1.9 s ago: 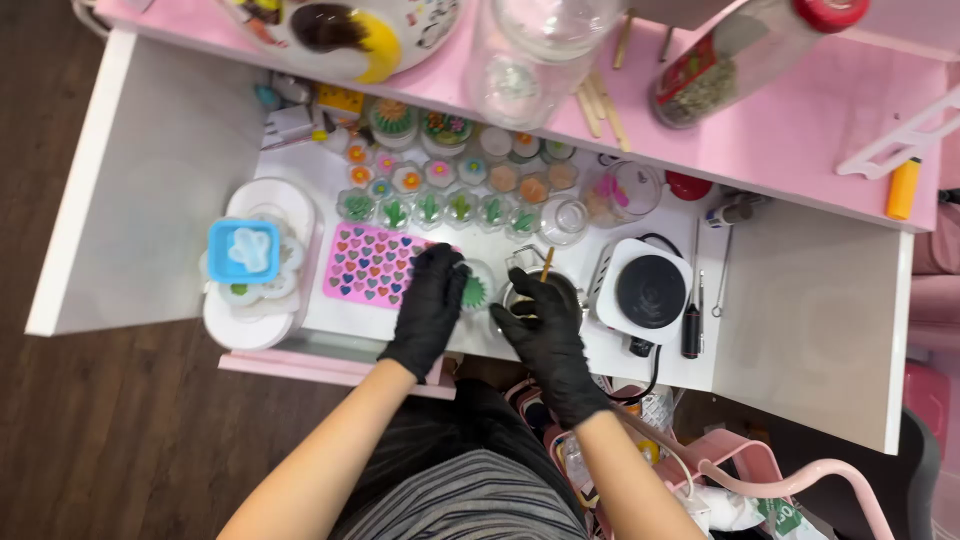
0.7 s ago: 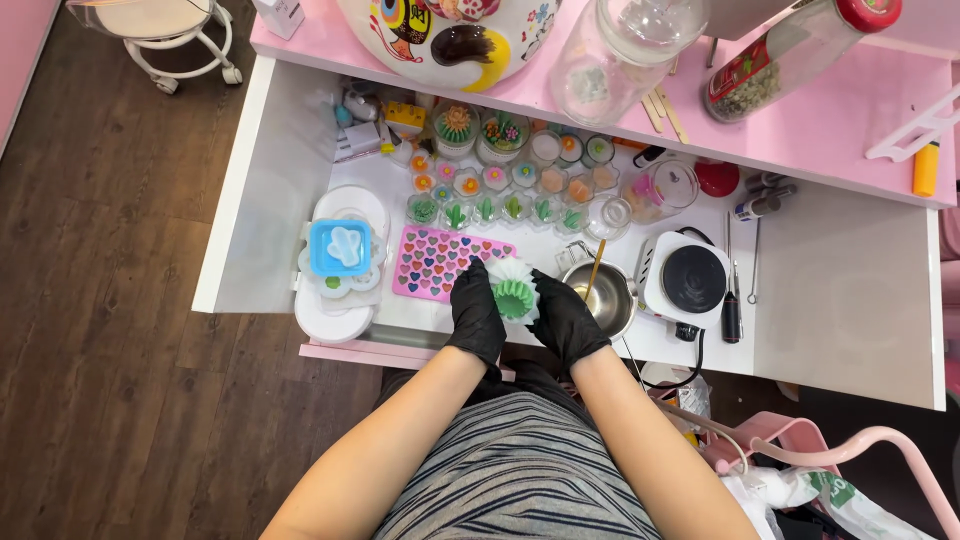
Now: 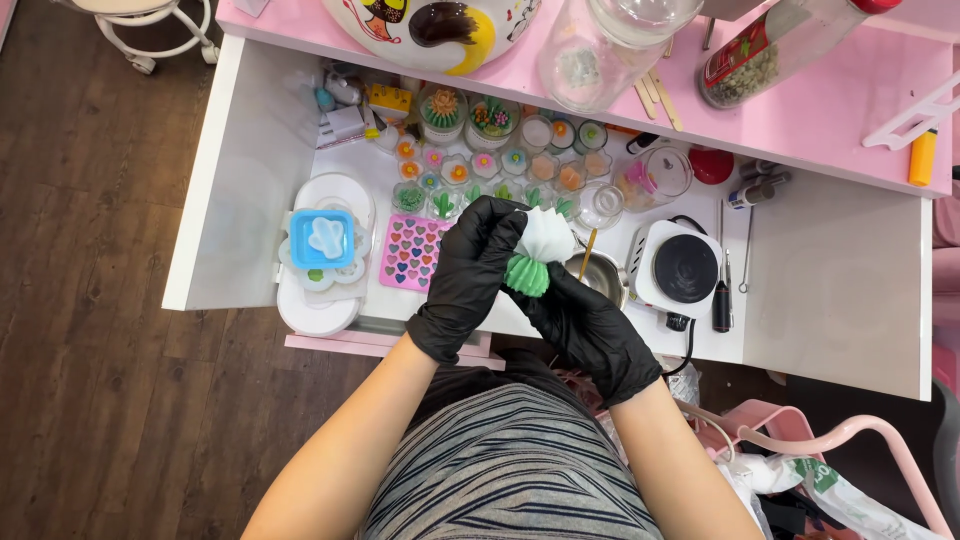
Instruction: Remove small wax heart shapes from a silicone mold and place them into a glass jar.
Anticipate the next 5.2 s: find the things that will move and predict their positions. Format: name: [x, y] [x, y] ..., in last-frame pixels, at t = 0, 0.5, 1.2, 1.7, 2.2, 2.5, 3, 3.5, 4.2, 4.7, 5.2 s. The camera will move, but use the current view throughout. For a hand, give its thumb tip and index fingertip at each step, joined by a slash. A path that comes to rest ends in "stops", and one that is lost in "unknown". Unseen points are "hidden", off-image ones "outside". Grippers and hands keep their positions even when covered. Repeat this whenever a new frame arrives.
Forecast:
white ribbed silicone cactus mold: [546, 237] [567, 245] [571, 234] [552, 232] [581, 252] [582, 255] [577, 250] [470, 203] [531, 211] [582, 244] [509, 282]
green round wax cactus: [526, 274] [536, 290] [557, 315] [635, 363] [672, 359] [680, 355] [650, 317] [479, 264] hidden hidden hidden
left hand: [520, 226]/[522, 217] [536, 228]/[540, 217] [540, 207]/[543, 211] [515, 199]/[517, 198] [546, 224]/[547, 209] [548, 227]/[547, 212] [547, 224]/[545, 208] [458, 195]/[463, 184] [497, 190]/[503, 194] [542, 211]/[553, 205] [504, 279]/[494, 259]
right hand: [557, 265]/[526, 257] [567, 280]/[534, 262] [597, 323]/[565, 289] [668, 394]/[577, 290] [694, 411]/[690, 275] [670, 405]/[712, 245] [636, 353]/[738, 212] [483, 262]/[483, 247] [576, 208]/[576, 194] [645, 228]/[640, 213] [536, 277]/[538, 261]

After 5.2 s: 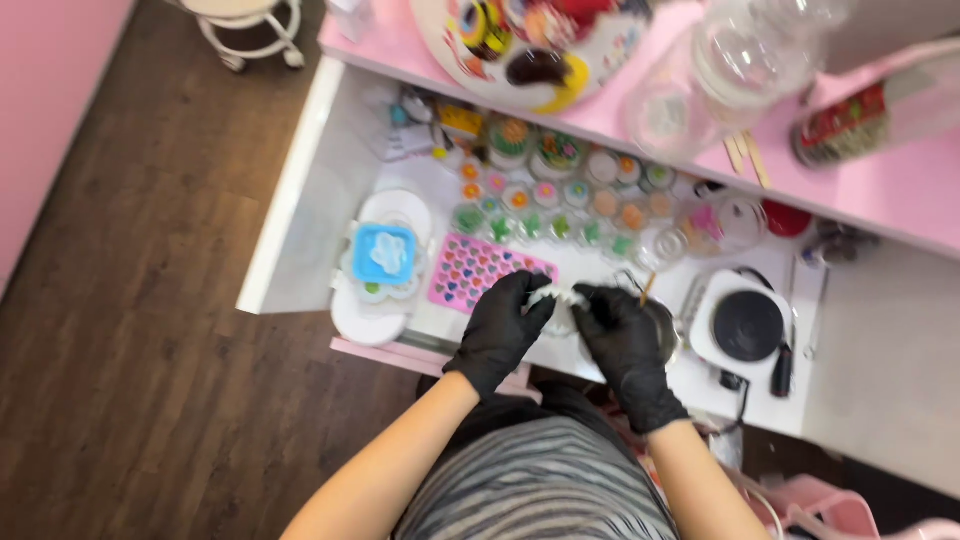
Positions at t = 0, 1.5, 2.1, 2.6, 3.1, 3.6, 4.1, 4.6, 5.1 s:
white ribbed silicone cactus mold: [557, 307] [398, 203] hidden hidden hidden hidden hidden hidden hidden
blue square silicone mold: [384, 253] [373, 290] [425, 210] [427, 176] stops
white flower-shaped silicone mold: [381, 285] [372, 314] [396, 290] [411, 293] [543, 264] [629, 278] [614, 261] [587, 251] [597, 252]
small lime green wax succulent: [370, 288] hidden [377, 320] [400, 322] [508, 280] [586, 289] [586, 283] [585, 283] [580, 276]
left hand: [550, 303]/[542, 282] [395, 339]/[336, 303] [417, 333]/[356, 277] [437, 330]/[390, 283] [517, 309]/[504, 252] [573, 280]/[581, 253] [567, 279]/[571, 260] [560, 280]/[552, 264] [562, 277]/[552, 259]
right hand: [582, 306]/[586, 290] [402, 274]/[403, 263] [450, 208]/[451, 201] [451, 266]/[449, 261] [541, 299]/[543, 271] [608, 317]/[626, 281] [593, 302]/[608, 277] [572, 296]/[597, 276] [569, 289]/[588, 278]

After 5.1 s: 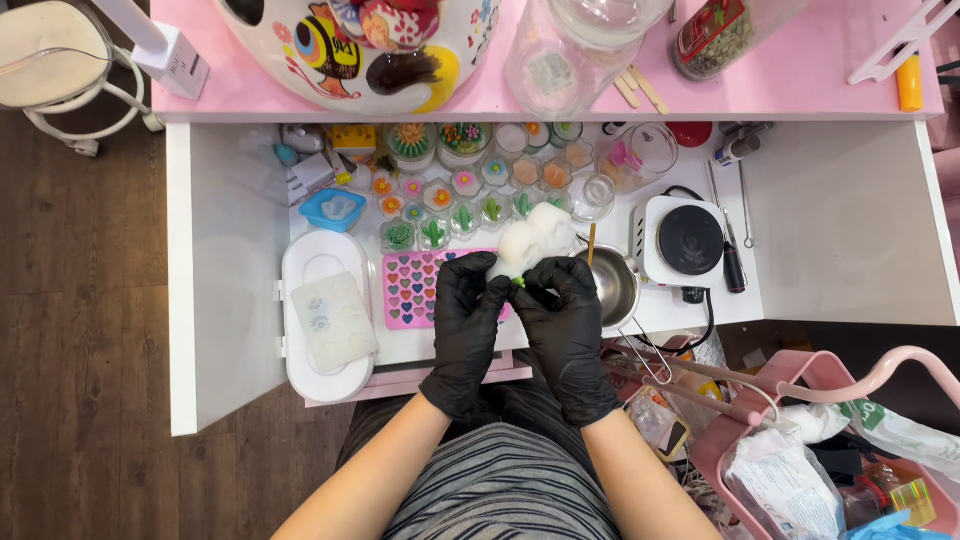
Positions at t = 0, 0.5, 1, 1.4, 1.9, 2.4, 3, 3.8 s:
green round wax cactus: [486, 313] [486, 313] [486, 313] [486, 313] [486, 313] [486, 313] [491, 300] [496, 295]
white flower-shaped silicone mold: [531, 245] [502, 278] [492, 277] [479, 319] [335, 308] [321, 308] [318, 300] [318, 300]
small lime green wax succulent: [518, 280] [493, 311] [481, 307] [506, 292] [478, 312] [497, 302] [574, 249] [526, 247]
left hand: [503, 283]/[488, 268] [484, 290]/[486, 288] [455, 290]/[455, 288] [459, 314]/[456, 318] [304, 327]/[308, 321] [316, 341]/[266, 316] [472, 325]/[512, 295] [504, 313]/[492, 269]
right hand: [513, 294]/[529, 277] [492, 320]/[504, 310] [487, 321]/[496, 301] [525, 303]/[512, 289] [496, 336]/[498, 312] [515, 321]/[517, 285] [576, 262]/[583, 241] [532, 249]/[521, 232]

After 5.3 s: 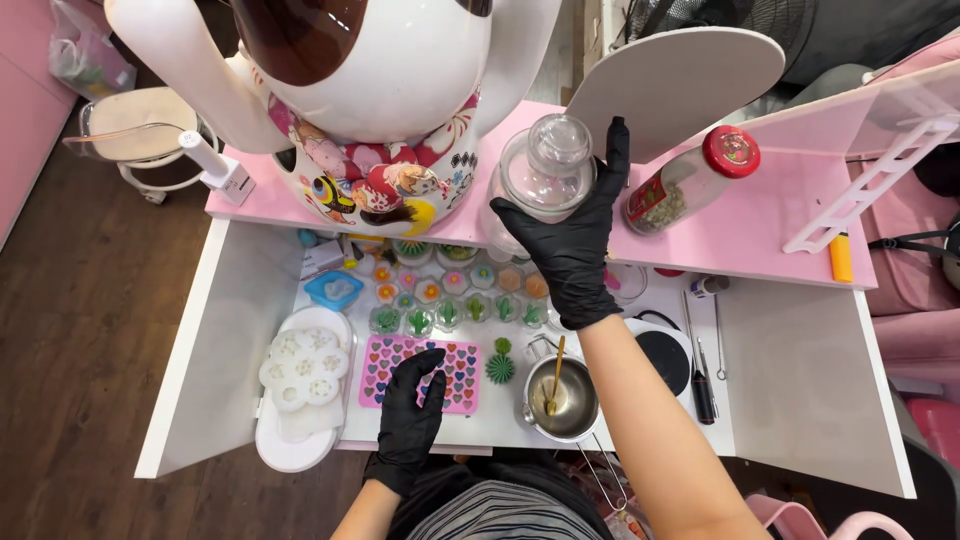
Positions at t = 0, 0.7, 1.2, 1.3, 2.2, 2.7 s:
clear glass jar: [533, 202] [503, 421] [477, 421] [458, 422] [458, 417] [520, 429]
glass jar lid with knob: [550, 159] [516, 411] [612, 384] [672, 373] [670, 365] [670, 365]
steel melting pot: [562, 397] [562, 397] [562, 397] [562, 397] [562, 397] [573, 380]
left hand: [441, 376]/[437, 353] [518, 440]/[500, 361] [484, 464]/[473, 379] [474, 462]/[451, 380] [476, 454]/[440, 378] [517, 463]/[511, 393]
right hand: [495, 209]/[622, 127] [496, 460]/[526, 377] [605, 412]/[609, 390] [642, 376]/[676, 362] [646, 394]/[737, 401] [585, 436]/[611, 398]

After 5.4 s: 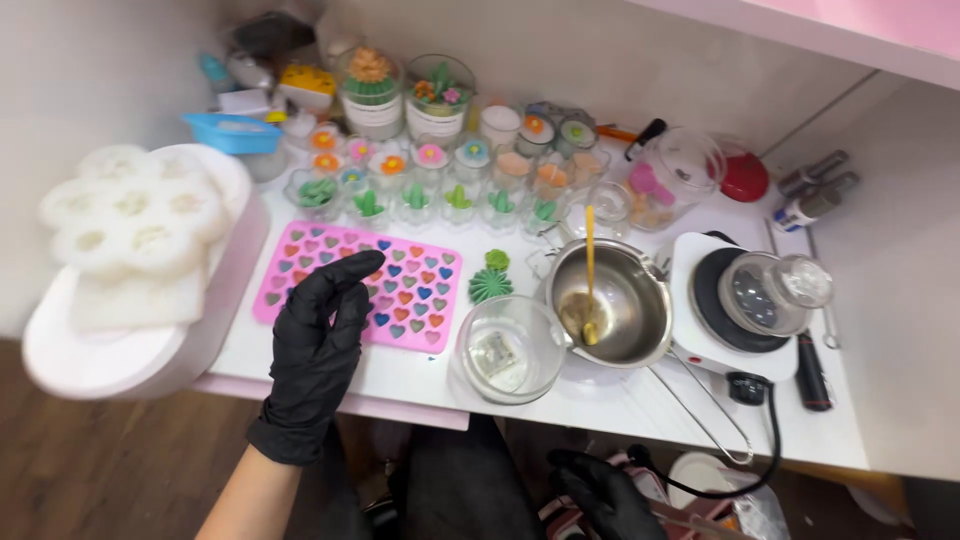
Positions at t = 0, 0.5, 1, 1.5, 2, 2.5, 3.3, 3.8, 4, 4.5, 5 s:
clear glass jar: [507, 349] [507, 349] [517, 328] [454, 354] [458, 357] [456, 337] [483, 338] [506, 349] [507, 344] [500, 335] [508, 331]
pink silicone heart mold: [367, 288] [367, 288] [365, 278] [363, 308] [360, 290] [360, 290] [360, 290] [360, 290] [360, 290] [352, 280] [356, 329]
small pink wax heart: hidden hidden hidden hidden [415, 327] [415, 327] [415, 327] [415, 327] [416, 342] [416, 374] [417, 397]
left hand: [362, 294]/[368, 260] [426, 357]/[433, 321] [457, 387]/[460, 283] [443, 384]/[451, 268] [436, 386]/[446, 385] [442, 373]/[444, 360] [465, 427]/[471, 387] [448, 392]/[450, 371] [482, 342]/[477, 318] [434, 340]/[434, 295] [383, 415]/[400, 383]

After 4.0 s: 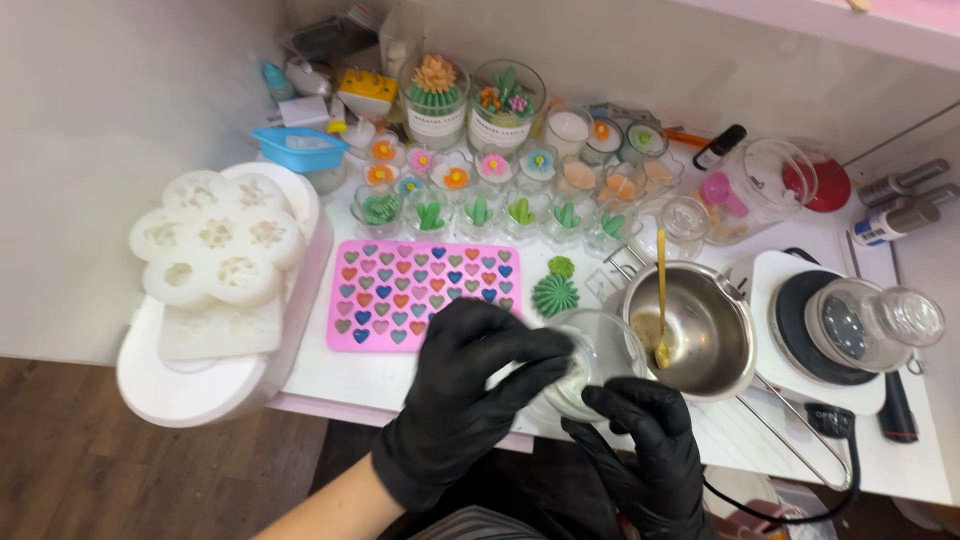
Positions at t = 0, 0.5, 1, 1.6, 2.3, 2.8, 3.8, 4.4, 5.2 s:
pink silicone heart mold: [423, 297] [419, 289] [415, 336] [421, 335] [422, 348] [426, 346] [427, 348] [419, 355] [417, 350]
small pink wax heart: [499, 360] [489, 388] [481, 409] [489, 407] hidden hidden hidden [479, 419] hidden
left hand: [552, 358]/[550, 335] [496, 350]/[498, 306] [438, 421]/[457, 391] [482, 427]/[481, 422] [496, 461]/[494, 419] [505, 455]/[496, 410] [499, 452]/[492, 397] [495, 434]/[487, 395] [520, 358]/[522, 332]
right hand: [571, 428]/[592, 390] [578, 419]/[605, 378] [593, 406]/[620, 372] [523, 429]/[525, 403] [521, 445]/[520, 431] [528, 443]/[531, 423] [535, 442]/[530, 424] [518, 438]/[512, 428] [532, 428]/[524, 413]

